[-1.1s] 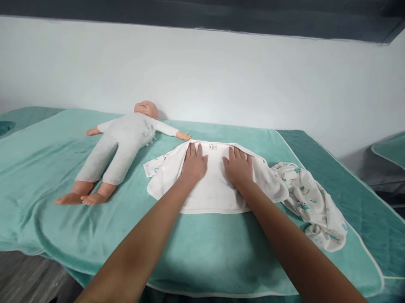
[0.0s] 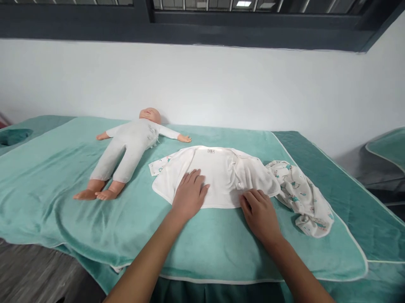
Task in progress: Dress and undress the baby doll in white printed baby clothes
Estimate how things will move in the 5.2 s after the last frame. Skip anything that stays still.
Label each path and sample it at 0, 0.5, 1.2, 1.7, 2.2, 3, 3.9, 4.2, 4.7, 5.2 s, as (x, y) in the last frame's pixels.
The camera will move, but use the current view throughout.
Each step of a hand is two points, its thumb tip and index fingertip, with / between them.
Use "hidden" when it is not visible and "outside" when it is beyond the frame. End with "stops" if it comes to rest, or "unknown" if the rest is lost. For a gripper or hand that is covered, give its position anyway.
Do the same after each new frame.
left hand: (207, 184)/(205, 179) (207, 192)/(202, 204) (223, 187)/(222, 177) (248, 168)/(243, 166) (249, 164)/(246, 166) (250, 165)/(246, 166) (241, 161)/(240, 152) (241, 162)/(238, 163) (242, 164)/(240, 158) (243, 162)/(237, 168)
right hand: (239, 195)/(241, 202) (265, 173)/(264, 179) (260, 173)/(258, 171) (276, 162)/(278, 159) (277, 155)/(278, 156) (274, 157)/(274, 153) (256, 159)/(256, 164) (258, 161)/(258, 163) (255, 164)/(255, 162) (261, 159)/(260, 159)

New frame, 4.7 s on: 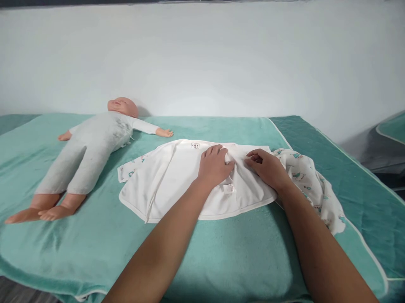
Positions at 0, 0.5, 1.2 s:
left hand: (232, 160)/(229, 153) (232, 157)/(226, 164) (195, 149)/(198, 146)
right hand: (247, 159)/(248, 157) (254, 153)/(253, 152) (201, 159)/(203, 147)

